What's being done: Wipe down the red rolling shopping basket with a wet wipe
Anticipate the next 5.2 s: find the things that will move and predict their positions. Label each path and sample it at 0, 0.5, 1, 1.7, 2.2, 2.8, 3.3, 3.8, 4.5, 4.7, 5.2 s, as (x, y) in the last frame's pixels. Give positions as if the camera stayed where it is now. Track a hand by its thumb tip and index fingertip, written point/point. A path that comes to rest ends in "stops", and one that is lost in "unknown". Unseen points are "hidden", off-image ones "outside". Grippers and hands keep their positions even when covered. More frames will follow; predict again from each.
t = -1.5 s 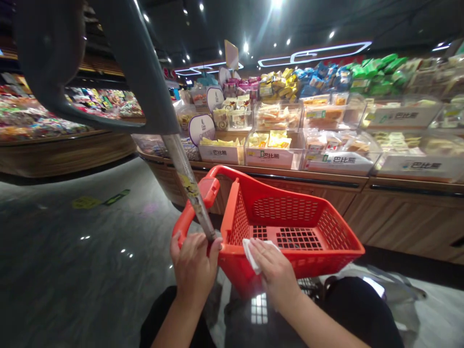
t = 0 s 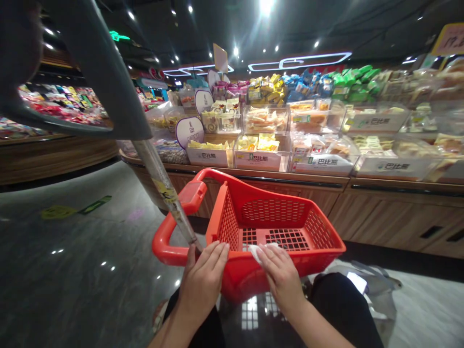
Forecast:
red rolling shopping basket: (257, 230) (256, 226) (249, 228) (240, 226) (240, 228) (237, 228) (237, 231) (236, 234) (230, 240) (231, 240) (239, 241)
white wet wipe: (261, 252) (269, 247) (258, 246) (289, 245) (291, 245) (295, 248) (291, 256) (314, 277) (299, 297) (297, 307) (301, 316)
left hand: (221, 260)/(233, 246) (219, 259)/(225, 246) (234, 252)/(233, 248) (224, 250)/(224, 242) (222, 250)/(221, 244) (217, 248)/(219, 243) (213, 252)/(215, 247) (216, 258)/(222, 246) (275, 302)/(275, 315) (275, 304)/(275, 317) (272, 313)/(274, 327)
right hand: (266, 265)/(253, 249) (275, 262)/(262, 249) (255, 260)/(245, 247) (291, 256)/(279, 244) (298, 259)/(284, 246) (303, 261)/(289, 248) (295, 272)/(281, 258) (323, 291)/(309, 277) (308, 322)/(294, 306) (305, 344)/(293, 323) outside/(297, 332)

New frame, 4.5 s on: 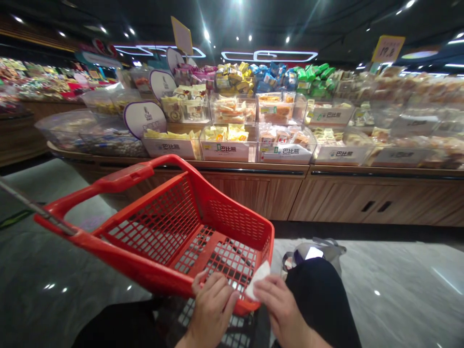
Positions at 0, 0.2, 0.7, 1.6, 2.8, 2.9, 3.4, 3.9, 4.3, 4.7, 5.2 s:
red rolling shopping basket: (188, 237) (189, 237) (198, 236) hidden (218, 243) (217, 243) (220, 246) (222, 245) (225, 244) (231, 243) (227, 245)
white wet wipe: (259, 280) (256, 290) (258, 297) (282, 273) (257, 318) (262, 313) (258, 324) (258, 329) (268, 322) (262, 307) (255, 291)
left hand: (233, 290)/(234, 302) (233, 292)/(234, 304) (230, 301)/(231, 314) unknown
right hand: (266, 301)/(254, 289) (262, 322)/(251, 305) (268, 329)/(254, 313) (290, 292)/(278, 285) outside/(243, 336) (267, 338)/(254, 321) outside/(246, 336) outside/(245, 346) outside/(260, 343) (266, 337)/(254, 321) (266, 306)/(250, 298)

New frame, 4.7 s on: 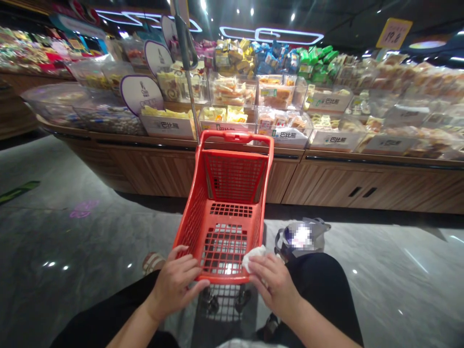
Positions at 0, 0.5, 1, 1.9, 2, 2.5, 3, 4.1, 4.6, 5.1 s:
red rolling shopping basket: (228, 211) (225, 211) (216, 215) (217, 213) (217, 212) (215, 214) (211, 214) (202, 218) (201, 208) (201, 207)
white wet wipe: (254, 257) (248, 245) (235, 239) (225, 251) (230, 244) (225, 250) (221, 247) (231, 213) (234, 204) (234, 204)
left hand: (206, 279)/(200, 280) (211, 280)/(213, 272) (213, 292)/(210, 292) (212, 292)/(202, 292) (212, 292)/(202, 293) (212, 290)/(202, 292) (203, 294)/(191, 292) (166, 292)/(167, 276) (200, 236)/(200, 238) (197, 239)/(197, 240)
right hand: (256, 277)/(247, 266) (256, 256)/(244, 250) (243, 249)/(229, 242) (235, 263)/(218, 259) (239, 255)/(223, 251) (235, 261)/(219, 255) (235, 257)/(216, 249) (234, 223)/(223, 215) (237, 218)/(225, 205) (238, 217)/(227, 205)

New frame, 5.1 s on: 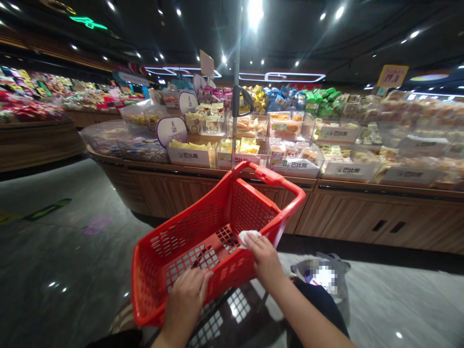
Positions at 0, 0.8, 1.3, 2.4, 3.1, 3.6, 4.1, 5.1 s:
red rolling shopping basket: (215, 239) (214, 240) (213, 240) (215, 237) (218, 238) (221, 226) (219, 226) (218, 237)
white wet wipe: (249, 238) (255, 235) (266, 230) (287, 237) (285, 246) (242, 250) (256, 264) (264, 228)
left hand: (210, 276)/(209, 277) (194, 275)/(194, 274) (187, 273)/(188, 271) (166, 262)/(170, 257) (185, 246)/(183, 237) (241, 259)/(240, 246) (236, 267)/(232, 249) (197, 286)/(201, 260)
right hand: (253, 253)/(241, 238) (257, 256)/(245, 235) (268, 246)/(256, 229) (288, 257)/(274, 236) (294, 265)/(284, 246) (243, 272)/(236, 268) (273, 284)/(255, 271) (279, 244)/(263, 233)

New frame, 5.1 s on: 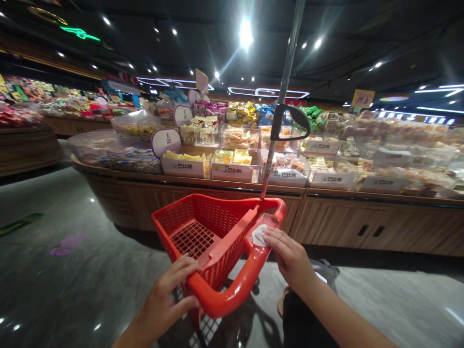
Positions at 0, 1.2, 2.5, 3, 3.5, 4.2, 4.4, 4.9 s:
red rolling shopping basket: (216, 246) (208, 253) (210, 258) (207, 261) (204, 264) (205, 273) (203, 275) (203, 277)
white wet wipe: (260, 235) (244, 231) (240, 254) (269, 247) (266, 259) (272, 288) (250, 304) (249, 319)
left hand: (197, 297)/(200, 270) (211, 313)/(207, 304) (168, 335)/(168, 311) unknown
right hand: (274, 250)/(260, 240) (254, 242)/(239, 228) (253, 280)/(237, 259) (280, 262)/(269, 251) (275, 271)/(267, 264) (288, 307)/(276, 297) (258, 347)/(245, 326) outside

